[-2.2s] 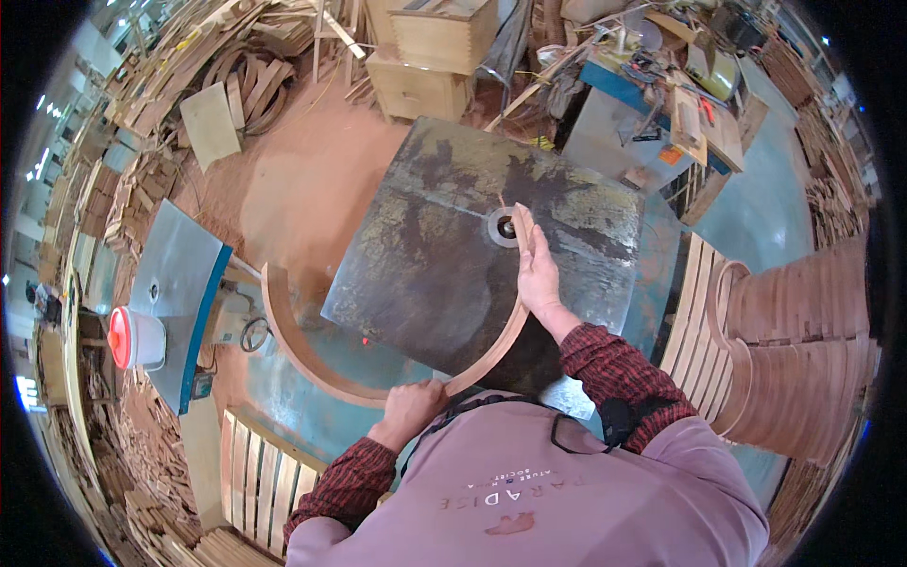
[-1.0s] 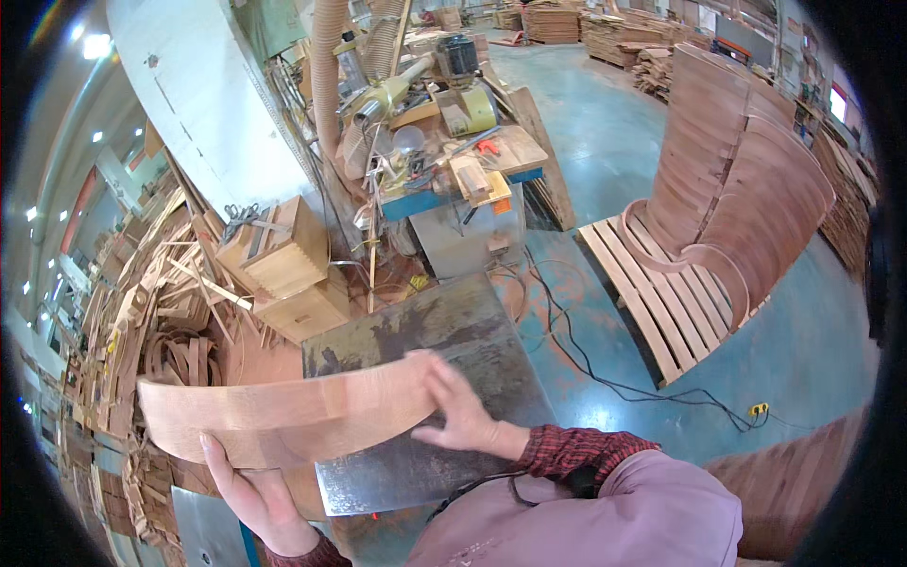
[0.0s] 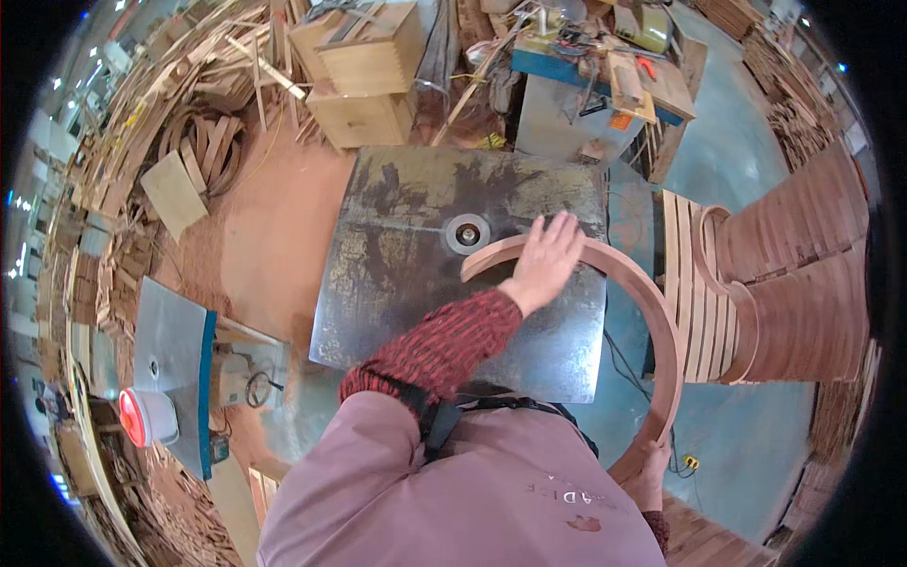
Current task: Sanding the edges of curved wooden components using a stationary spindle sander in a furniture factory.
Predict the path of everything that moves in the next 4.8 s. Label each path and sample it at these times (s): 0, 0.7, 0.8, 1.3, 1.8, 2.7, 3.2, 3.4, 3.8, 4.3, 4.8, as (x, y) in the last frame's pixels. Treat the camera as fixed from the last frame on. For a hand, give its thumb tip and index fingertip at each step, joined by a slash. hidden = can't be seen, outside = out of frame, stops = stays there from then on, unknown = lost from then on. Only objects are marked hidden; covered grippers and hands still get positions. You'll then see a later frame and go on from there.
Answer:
curved wooden piece: (655, 305) (649, 266) (655, 275) (650, 282) (635, 277) (579, 257) (536, 244) (523, 240) (490, 236) (457, 235) (455, 232)
left hand: (569, 261)/(578, 231) (540, 207)/(542, 200) (538, 209)/(540, 201) (533, 218)/(533, 207) (510, 228)/(508, 209) (434, 250)/(432, 239) (406, 267)/(396, 257) (393, 274)/(383, 267) (368, 288)/(359, 282) (338, 307)/(334, 306) (327, 314)/(319, 316)
right hand: (648, 441)/(649, 428) (664, 407)/(648, 405) (663, 410)/(648, 408) (651, 417)/(638, 413) (648, 410)/(635, 407) (636, 384)/(624, 382) (630, 359)/(616, 361) (624, 346)/(613, 353) (611, 327)/(609, 336) (591, 306)/(591, 313) (572, 291)/(579, 291)

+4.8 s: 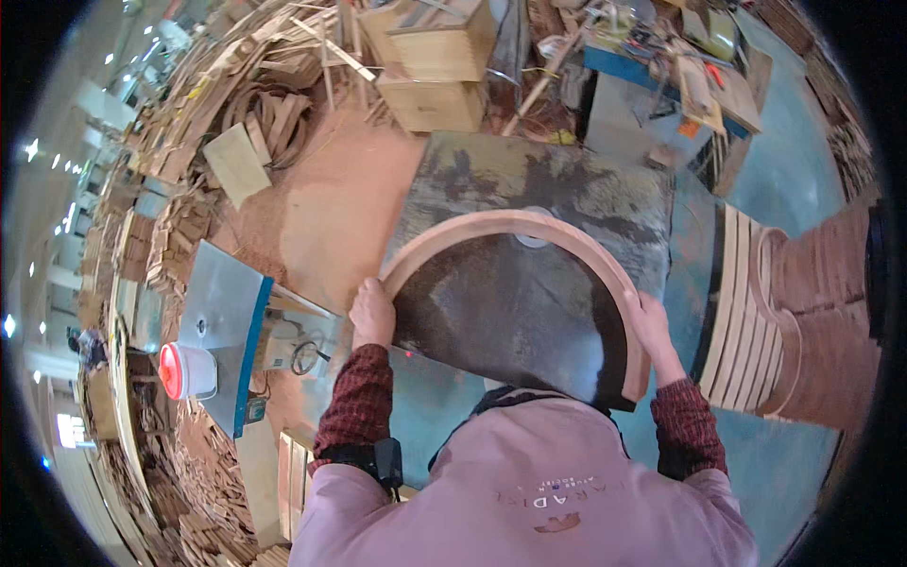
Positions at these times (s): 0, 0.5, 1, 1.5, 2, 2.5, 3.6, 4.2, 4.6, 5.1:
curved wooden piece: (522, 223) (538, 225) (510, 221) (455, 213) (390, 209) (371, 182) (512, 60) (695, 297) (712, 308) (706, 280)
left hand: (384, 291)/(377, 292) (421, 254)/(405, 250) (390, 273)/(374, 277) (357, 294)/(341, 303) (330, 294)/(318, 308) (323, 270)/(315, 284) (533, 193)/(542, 193) (647, 283)/(655, 256) (617, 233)/(613, 218) (597, 210)/(593, 202)
right hand: (630, 295)/(635, 297) (644, 361)/(654, 346) (633, 324)/(638, 308) (595, 278)/(599, 260) (545, 232)/(547, 215) (510, 173)/(512, 166) (555, 259)/(541, 246) (685, 448)/(687, 428) (678, 452)/(677, 445) (708, 421)/(687, 417)

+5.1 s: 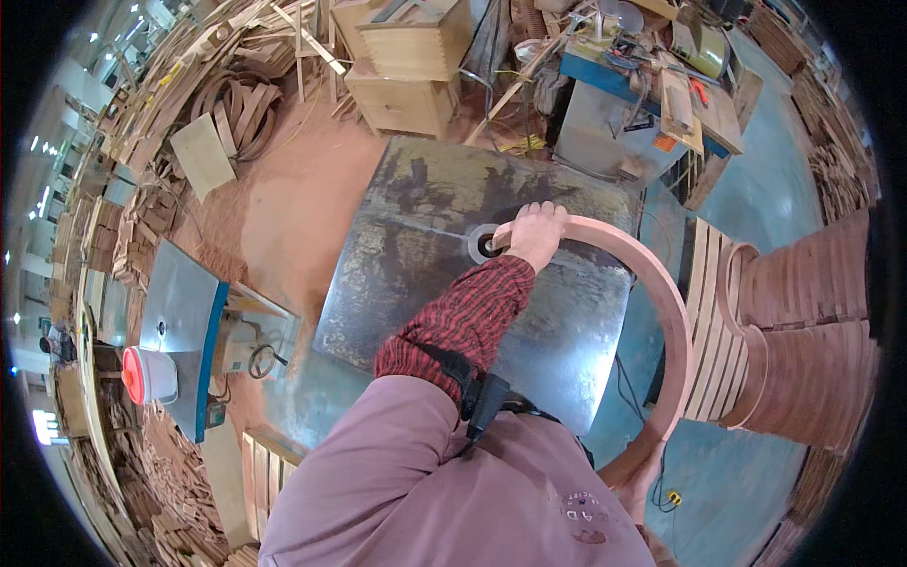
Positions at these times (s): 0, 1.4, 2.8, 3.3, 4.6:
curved wooden piece: (670, 305) (620, 294) (512, 247) (493, 242) (532, 255)
left hand: (559, 227)/(555, 219) (479, 250)/(471, 240) (380, 278)/(376, 274) (357, 292)/(354, 288) (378, 272)/(376, 271)
right hand: (667, 443)/(645, 437) (647, 432)/(630, 427) (623, 367)/(626, 364) (616, 346)/(617, 343) (624, 379)/(630, 368)

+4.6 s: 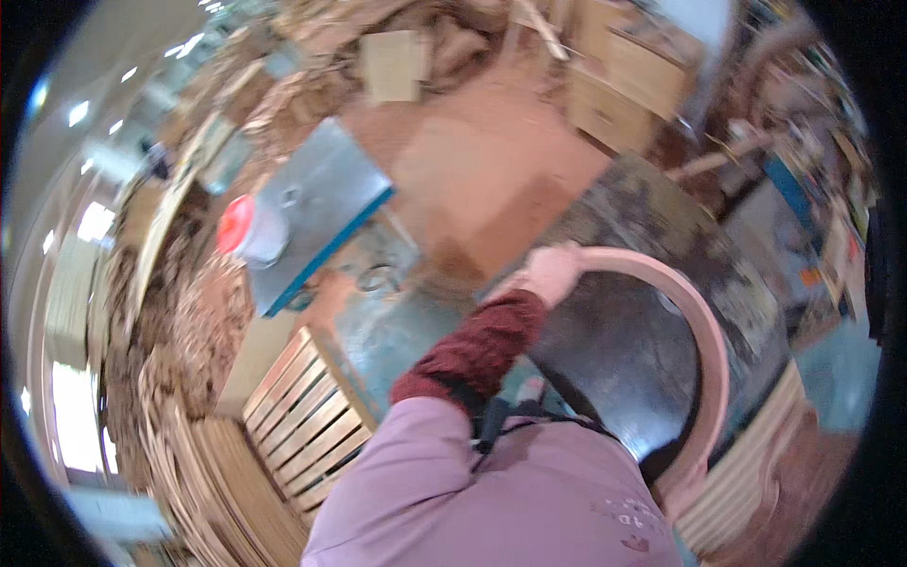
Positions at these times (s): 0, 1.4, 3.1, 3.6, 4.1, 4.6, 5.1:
curved wooden piece: (701, 319) (603, 228) (560, 243) (587, 328) (635, 336) (791, 366) (742, 562)
left hand: (574, 262)/(569, 259) (474, 262)/(455, 267) (359, 259)/(348, 246) (460, 264)/(471, 233) (593, 305)/(637, 273) (782, 340)/(789, 344) (758, 560)/(762, 555)
right hand: (698, 463)/(703, 457) (700, 357)/(708, 343) (652, 245)/(632, 268) (648, 341)/(629, 357) (683, 370)/(660, 380) (687, 471)/(707, 444) outside/(736, 562)

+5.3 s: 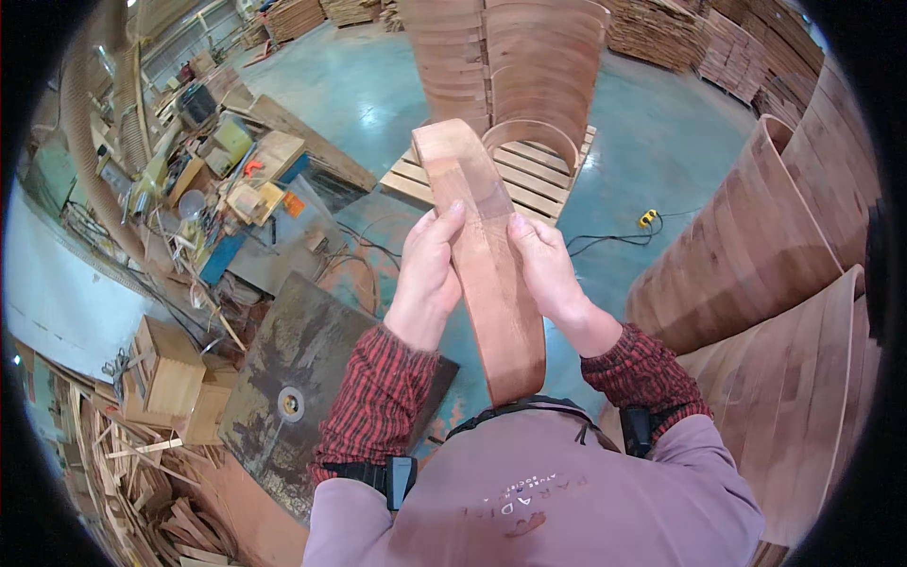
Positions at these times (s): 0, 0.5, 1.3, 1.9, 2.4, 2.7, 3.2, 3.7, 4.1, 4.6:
curved wooden piece: (479, 234) (590, 166) (690, 173) (788, 177) (794, 171) (788, 177) (788, 186) (787, 177) (782, 191) (784, 195)
left hand: (452, 201)/(470, 195) (605, 151)/(606, 151) (688, 155)/(699, 144) (776, 149)/(779, 139) (787, 119)/(792, 113) (772, 103)/(780, 114) (770, 110)/(777, 120) (769, 105)/(779, 118) (756, 115)/(764, 132) (756, 116)/(763, 135)
right hand: (512, 217)/(486, 227) (631, 191)/(616, 202) (725, 160)/(739, 143) (797, 186)/(811, 174) (816, 185)/(833, 199) (843, 249)/(855, 276) (843, 268)/(851, 286) (842, 247)/(851, 270) (836, 284)/(836, 294) (837, 283)/(839, 293)

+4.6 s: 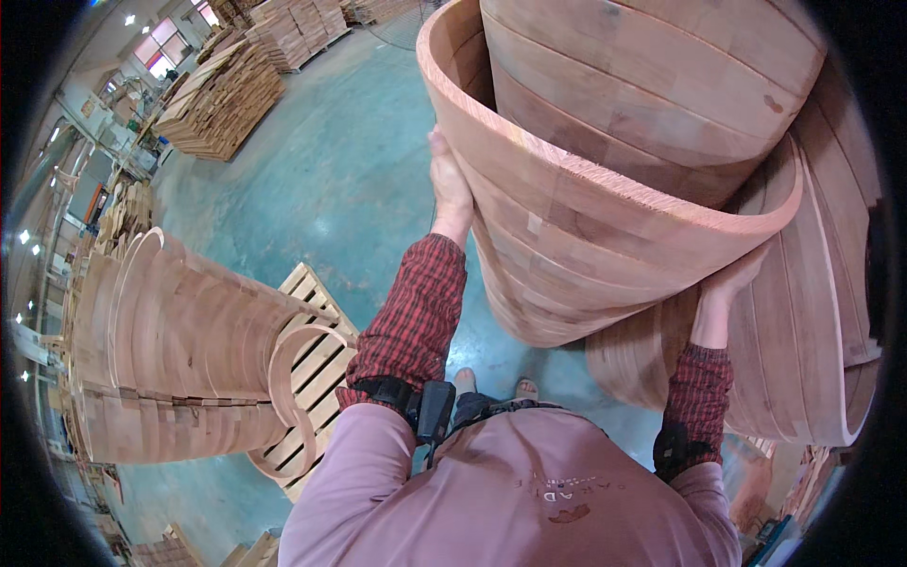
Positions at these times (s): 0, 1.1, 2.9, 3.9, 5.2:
curved wooden piece: (285, 350) (285, 350) (295, 343) (332, 397) (551, 561)
left hand: (426, 134)/(453, 123) (416, 401)/(413, 401) (458, 414)/(474, 419) (435, 420)/(451, 429) outside
right hand: (773, 237)/(763, 210) (502, 313)/(500, 317) (370, 336)/(373, 333) (330, 337)/(334, 334) outside

